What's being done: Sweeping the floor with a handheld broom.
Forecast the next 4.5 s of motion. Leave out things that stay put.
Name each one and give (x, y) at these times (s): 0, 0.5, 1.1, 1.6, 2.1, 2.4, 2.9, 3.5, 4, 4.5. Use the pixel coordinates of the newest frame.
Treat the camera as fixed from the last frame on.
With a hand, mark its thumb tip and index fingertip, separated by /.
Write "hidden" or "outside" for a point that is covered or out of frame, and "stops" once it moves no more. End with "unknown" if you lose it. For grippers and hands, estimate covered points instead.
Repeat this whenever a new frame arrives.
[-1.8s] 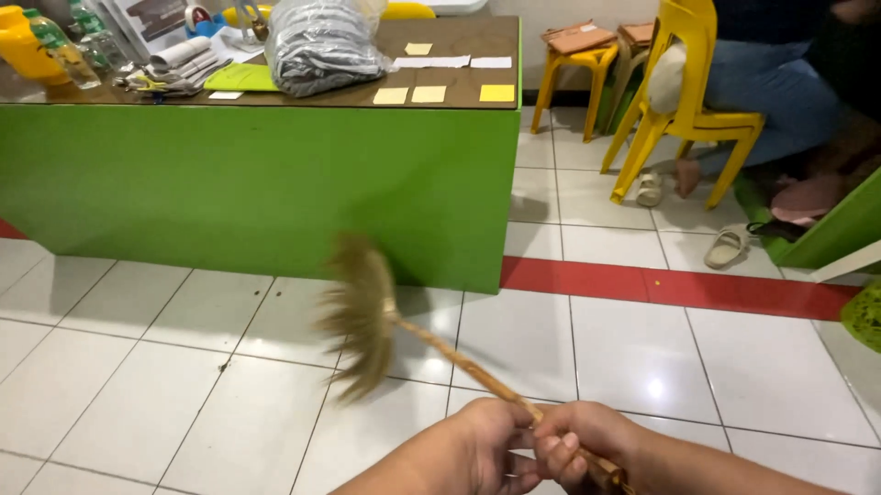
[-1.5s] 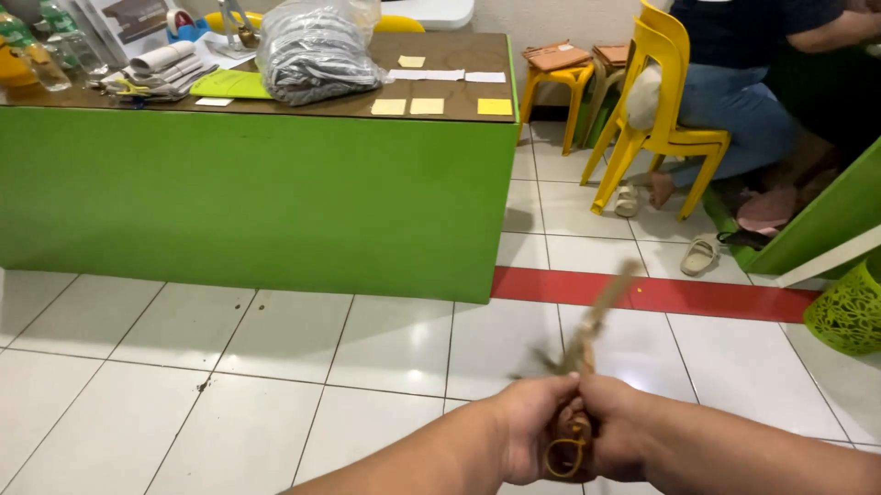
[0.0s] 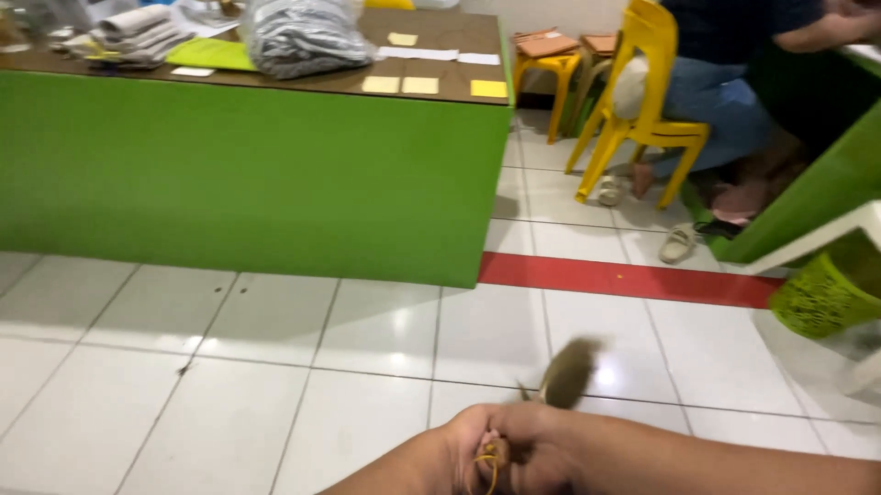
grass broom with wooden handle: (553, 389) (228, 399) (574, 379) (432, 419) (628, 356) (536, 450) (171, 442) outside (207, 494) (415, 421)
left hand: (514, 402)/(531, 421) (340, 401)/(369, 416) (529, 409)/(525, 433) (530, 452)/(540, 466) (598, 430)/(586, 449) (488, 448)/(489, 462) (329, 456)/(335, 469) outside outside outside

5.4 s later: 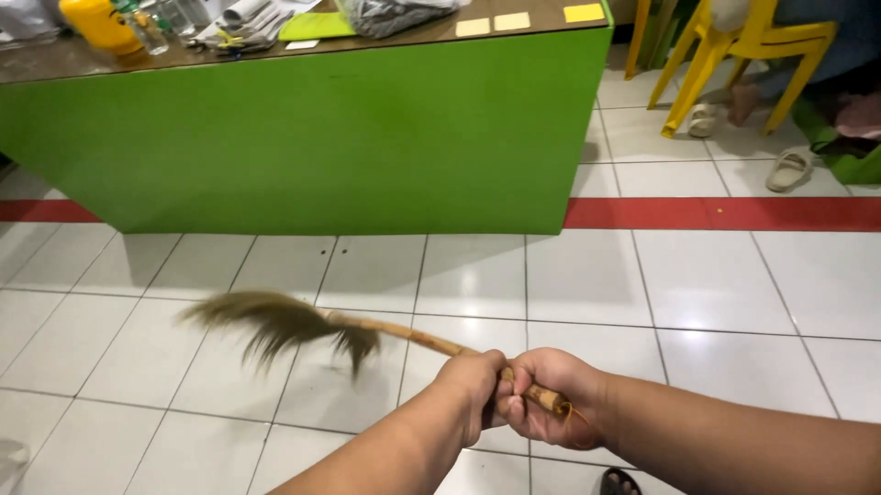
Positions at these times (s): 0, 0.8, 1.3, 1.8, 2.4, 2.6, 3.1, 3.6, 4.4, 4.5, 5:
grass broom with wooden handle: (351, 322) (629, 332) (604, 243) (592, 285) (285, 264) (379, 249) (462, 297) (456, 222) (621, 215) (611, 211) outside
left hand: (499, 358)/(509, 371) (645, 365)/(670, 372) (681, 302)/(689, 315) (548, 305)/(540, 308) (331, 297)/(331, 296) (374, 283)/(368, 283) (428, 306)/(425, 304) (571, 257)/(568, 251) (714, 238)/(732, 251) (732, 243)/(748, 252) (836, 187)/(841, 194)
right hand: (516, 388)/(510, 383) (652, 382)/(675, 390) (713, 309)/(728, 318) (577, 277)/(585, 293) (406, 283)/(414, 288) (417, 272)/(415, 282) (538, 279)/(537, 287) (662, 258)/(650, 269) (722, 217)/(708, 231) (730, 222)/(718, 239) (875, 242)/(877, 237)

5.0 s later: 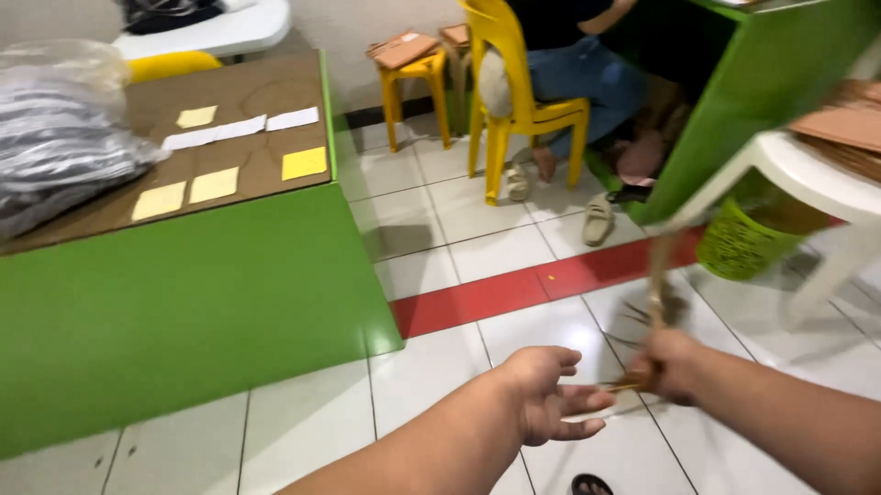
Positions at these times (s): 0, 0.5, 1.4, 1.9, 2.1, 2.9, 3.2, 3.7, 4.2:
grass broom with wooden handle: (658, 316) (506, 362) (511, 365) (449, 359) (472, 378) outside outside outside outside
left hand: (567, 359)/(577, 362) (585, 361)/(588, 372) (508, 371)/(518, 384) (478, 363)/(512, 363) (454, 413)/(479, 419) outside outside outside outside
right hand: (641, 354)/(641, 351) (625, 361)/(623, 365) (527, 362)/(537, 355) (471, 376)/(469, 397) (447, 421)/(434, 452) outside outside outside outside

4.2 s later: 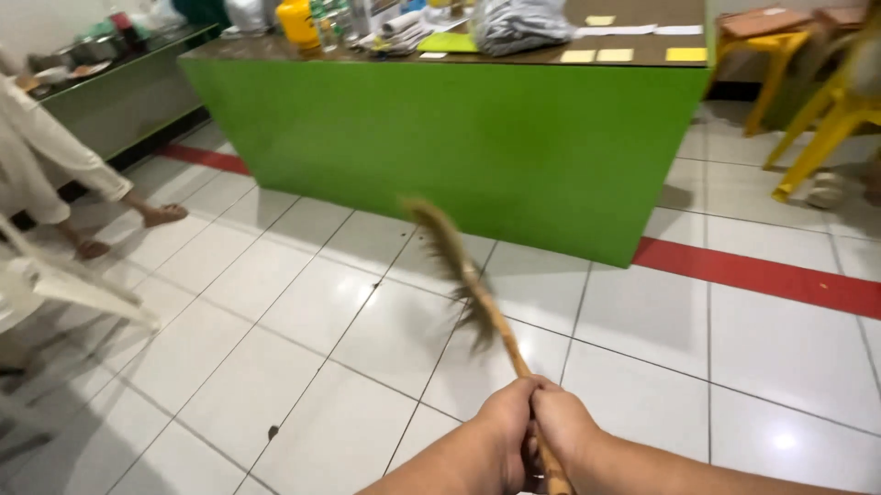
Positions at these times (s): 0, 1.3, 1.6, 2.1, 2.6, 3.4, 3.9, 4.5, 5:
grass broom with wooden handle: (485, 302) (405, 256) (543, 326) (380, 279) (550, 216) (300, 209) (440, 200) (424, 205) (439, 181)
left hand: (540, 379)/(555, 402) (414, 325)/(442, 343) (482, 335)/(499, 346) (456, 272)/(475, 276) (541, 253)/(543, 263) (359, 228)/(368, 231) (478, 236)/(472, 235) (444, 231)/(446, 229) (515, 193)/(516, 199)
right hand: (531, 394)/(513, 385) (409, 326)/(387, 342) (487, 340)/(468, 342) (455, 281)/(454, 281) (532, 254)/(522, 255) (360, 239)/(370, 235) (457, 219)/(451, 216) (427, 216)/(435, 210) (510, 199)/(515, 195)

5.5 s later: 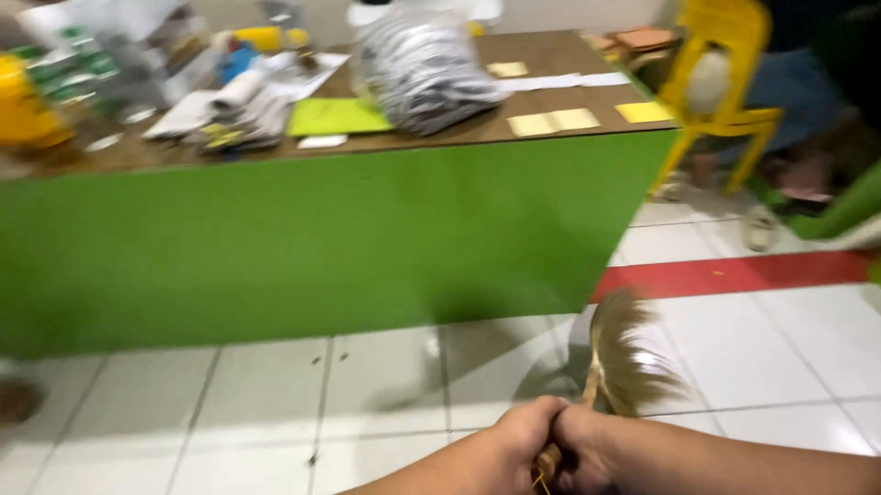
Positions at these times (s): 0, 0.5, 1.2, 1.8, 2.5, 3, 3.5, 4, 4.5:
grass broom with wooden handle: (596, 381) outside outside outside outside outside outside outside outside
left hand: (563, 405)/(590, 437) outside outside outside outside outside outside outside outside
right hand: (540, 411)/(521, 438) outside outside outside outside outside outside outside outside

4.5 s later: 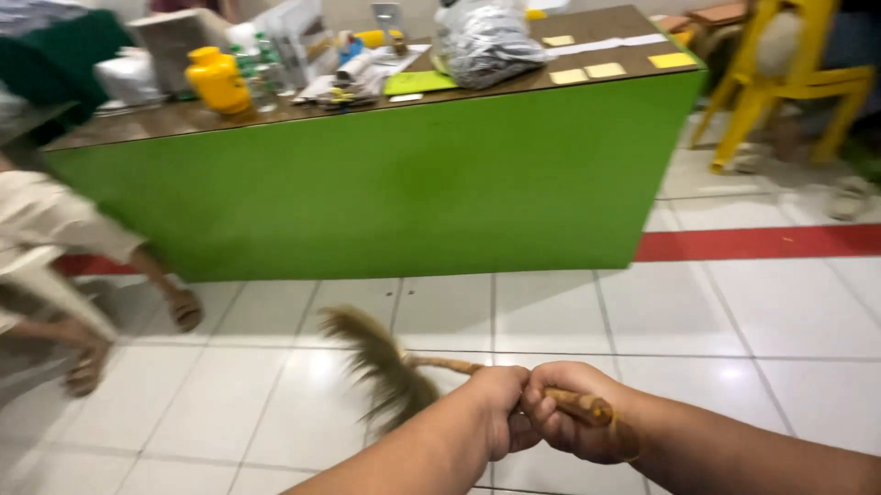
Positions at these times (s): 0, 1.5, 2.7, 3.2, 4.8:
grass broom with wooden handle: (427, 362) (542, 262) (654, 224) (404, 273) hidden
left hand: (525, 378)/(543, 386) (548, 310)/(552, 320) (589, 235)/(589, 240) (381, 315)/(377, 320) unknown
right hand: (532, 389)/(544, 393) (529, 311)/(521, 311) (623, 226)/(616, 237) (473, 294)/(474, 295) (423, 405)/(425, 392)

